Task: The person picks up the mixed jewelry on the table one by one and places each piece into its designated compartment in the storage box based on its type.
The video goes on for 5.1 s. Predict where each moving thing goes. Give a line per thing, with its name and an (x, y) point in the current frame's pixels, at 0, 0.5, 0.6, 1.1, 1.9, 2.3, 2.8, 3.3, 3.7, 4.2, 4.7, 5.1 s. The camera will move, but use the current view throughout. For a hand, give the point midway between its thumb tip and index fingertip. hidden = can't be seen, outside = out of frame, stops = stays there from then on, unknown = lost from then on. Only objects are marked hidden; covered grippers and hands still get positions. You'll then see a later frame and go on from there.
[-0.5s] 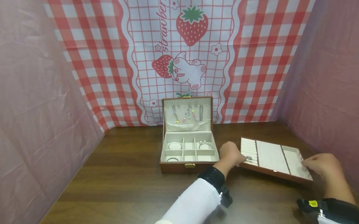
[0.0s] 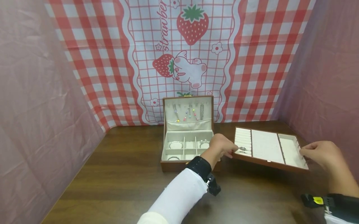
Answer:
cream-lined jewelry tray: (268, 149) (255, 142) (252, 142) (232, 142) (199, 140) (193, 140) (191, 142) (191, 144) stops
left hand: (237, 149) (225, 144) (221, 144) (205, 146) (175, 147) (169, 148) (169, 150) (168, 152) (168, 154) (168, 155) (168, 154) (167, 151)

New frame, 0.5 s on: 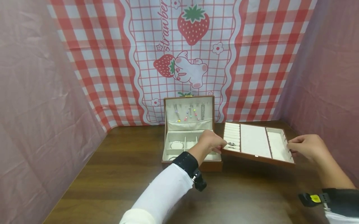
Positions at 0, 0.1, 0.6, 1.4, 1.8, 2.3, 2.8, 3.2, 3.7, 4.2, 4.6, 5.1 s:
cream-lined jewelry tray: (256, 142) (253, 142) (233, 142) (200, 140) (194, 140) (192, 142) (192, 144) stops
left hand: (225, 144) (222, 144) (206, 146) (176, 147) (170, 148) (170, 150) (169, 152) (169, 154) (169, 155) (169, 154) (168, 151) (161, 118)
right hand: (290, 146) (286, 146) (263, 143) (228, 138) (221, 137) (219, 139) (218, 142) (218, 143) (218, 143) (218, 144) (218, 143) (219, 119)

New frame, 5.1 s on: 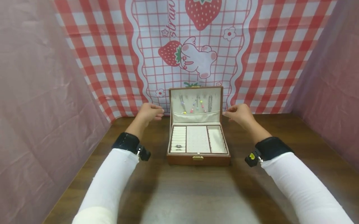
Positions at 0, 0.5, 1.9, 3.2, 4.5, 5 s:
brown jewelry box with hinged lid: (197, 126) (197, 125) (197, 132) (199, 141) (198, 141) hidden
left hand: (166, 110) (170, 94) (171, 108) (173, 143) (196, 150) unknown
right hand: (228, 112) (226, 91) (231, 106) (232, 144) (202, 149) unknown

